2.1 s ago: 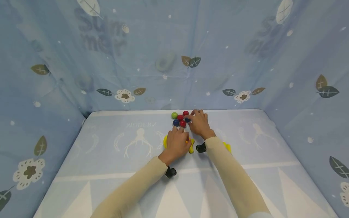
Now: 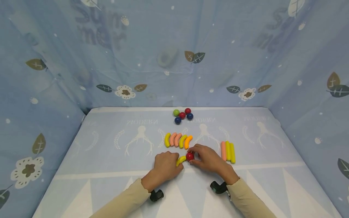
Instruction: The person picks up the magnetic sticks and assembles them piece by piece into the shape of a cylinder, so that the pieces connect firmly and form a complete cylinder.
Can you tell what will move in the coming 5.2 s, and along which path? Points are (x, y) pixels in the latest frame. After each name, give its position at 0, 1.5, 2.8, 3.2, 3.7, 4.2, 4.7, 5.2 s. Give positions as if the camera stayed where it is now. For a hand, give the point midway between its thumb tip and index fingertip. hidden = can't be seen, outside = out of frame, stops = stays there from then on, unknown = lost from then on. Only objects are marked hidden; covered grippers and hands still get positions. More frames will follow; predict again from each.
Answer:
yellow curved magnetic stick: (180, 160) (169, 167) (166, 182) (165, 185) (166, 189) stops
red magnetic ball: (190, 156) (175, 160) (168, 161) (167, 167) (166, 175) stops
orange curved magnetic stick: (188, 142) (188, 151) (174, 157) (174, 159) (170, 161) stops
blue magnetic ball: (178, 121) (178, 121) (178, 121) (178, 121) (177, 123) (180, 129) (184, 153) (180, 156)
left hand: (176, 164) (169, 166) (170, 160) (167, 163) (166, 166) (169, 164) (169, 162) (168, 161)
right hand: (187, 158) (186, 153) (172, 157) (176, 127) (174, 123) (178, 131) (180, 155) (177, 158)

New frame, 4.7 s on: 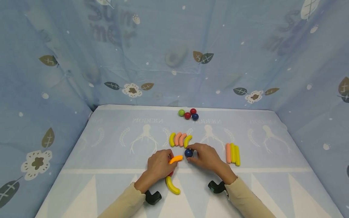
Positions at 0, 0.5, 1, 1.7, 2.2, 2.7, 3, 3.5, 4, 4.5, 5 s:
yellow curved magnetic stick: (171, 187) (172, 187) (175, 189) (176, 190) (180, 193) (184, 197) (184, 197) (183, 198) (182, 198) (182, 197) (185, 200)
red magnetic ball: (171, 174) (171, 174) (167, 176) (167, 178) (170, 182) (171, 190) (171, 190) (170, 191) (169, 192) (169, 191) (171, 196)
orange curved magnetic stick: (176, 159) (174, 159) (170, 160) (170, 161) (170, 164) (165, 180) (165, 180) (164, 180) (163, 181) stops
blue magnetic ball: (189, 153) (185, 156) (179, 156) (178, 157) (177, 159) (175, 162) (174, 164) (172, 168) (170, 168) (169, 168) (168, 170)
yellow curved magnetic stick: (187, 141) (187, 141) (186, 144) (190, 150) (185, 155) (178, 156) (181, 156) (181, 157) (179, 157) stops
blue magnetic ball: (195, 117) (195, 117) (195, 117) (195, 117) (195, 117) (195, 117) (195, 117) (195, 119) (195, 137) (191, 155) (188, 159)
right hand: (185, 155) (182, 158) (183, 144) (188, 151) (184, 156) (176, 158) (182, 139) (193, 120) (192, 138) (188, 157) (184, 161)

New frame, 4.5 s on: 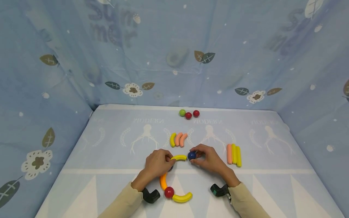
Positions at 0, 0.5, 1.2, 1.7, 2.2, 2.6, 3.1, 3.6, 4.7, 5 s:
yellow curved magnetic stick: (183, 199) (185, 201) (186, 200) (187, 202) (189, 195) (190, 187) (190, 183) (191, 182) (204, 174) (204, 174)
red magnetic ball: (169, 192) (171, 197) (172, 200) (173, 202) (178, 203) (181, 202) (184, 200) (187, 198) (206, 190) (206, 190)
orange curved magnetic stick: (163, 182) (163, 184) (161, 190) (161, 191) (165, 195) (167, 197) (170, 198) (172, 198) (193, 196) (193, 196)
blue magnetic ball: (170, 169) (168, 170) (162, 175) (163, 176) (165, 178) (164, 181) (164, 184) (164, 185) (181, 187) (181, 187)
yellow curved magnetic stick: (179, 157) (177, 159) (171, 159) (171, 160) (173, 162) (173, 165) (174, 168) (174, 170) (183, 168) (183, 168)
blue magnetic ball: (191, 156) (188, 160) (179, 159) (180, 159) (181, 161) (182, 165) (183, 168) (184, 169) (193, 165) (193, 165)
pink straight magnetic stick: (230, 154) (230, 154) (230, 154) (230, 154) (230, 154) (230, 154) (230, 154) (230, 154) (229, 148) (220, 151)
left hand: (173, 160) (170, 162) (171, 161) (171, 161) (172, 164) (173, 167) (174, 170) (175, 172) (184, 169) (184, 169)
right hand: (189, 157) (185, 162) (206, 150) (186, 195) (183, 202) (184, 195) (184, 193) (185, 190) (226, 156) (223, 157)

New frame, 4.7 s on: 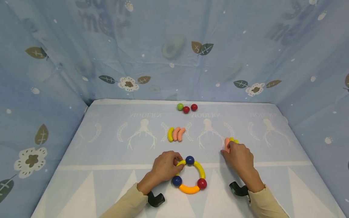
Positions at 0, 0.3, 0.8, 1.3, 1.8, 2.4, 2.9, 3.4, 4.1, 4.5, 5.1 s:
yellow curved magnetic stick: (181, 163) (181, 163) (182, 164) (183, 164) (185, 170) stops
pink straight magnetic stick: (227, 144) (218, 147) (205, 149) (195, 155) stops
green magnetic ball: (180, 107) (180, 107) (180, 107) (180, 107) (180, 107) (180, 109) (179, 122) (191, 141) (195, 149) stops
left hand: (181, 164) (182, 165) (183, 165) (184, 165) (183, 148) (179, 110) (179, 120) (192, 141) (197, 150) (193, 160) (193, 162)
right hand: (224, 150) (221, 151) (202, 154) (191, 160) (189, 163) (189, 162) (189, 163) (189, 162) (190, 161) (193, 162) (231, 150)

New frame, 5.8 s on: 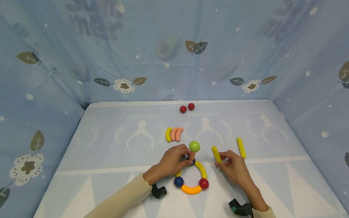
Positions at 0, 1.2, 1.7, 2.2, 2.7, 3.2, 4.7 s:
yellow straight magnetic stick: (217, 156) (207, 180) stops
red magnetic ball: (191, 107) (191, 107) (191, 107) (194, 119) (205, 136) (212, 149) (213, 172)
right hand: (215, 160) (208, 166) (193, 110) (191, 119) (202, 137) (210, 152) (210, 169)

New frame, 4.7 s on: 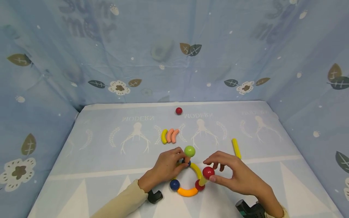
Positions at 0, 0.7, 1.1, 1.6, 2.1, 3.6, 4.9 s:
pink curved magnetic stick: (174, 136) (177, 139) (194, 140) (209, 151) (208, 155) (205, 155) (205, 155)
yellow straight magnetic stick: (237, 148) (237, 148) (237, 148) (237, 148) (237, 148) (235, 148) (174, 188)
right hand: (206, 169) (176, 138) (191, 144) (204, 153) (201, 158) (237, 154) (172, 191)

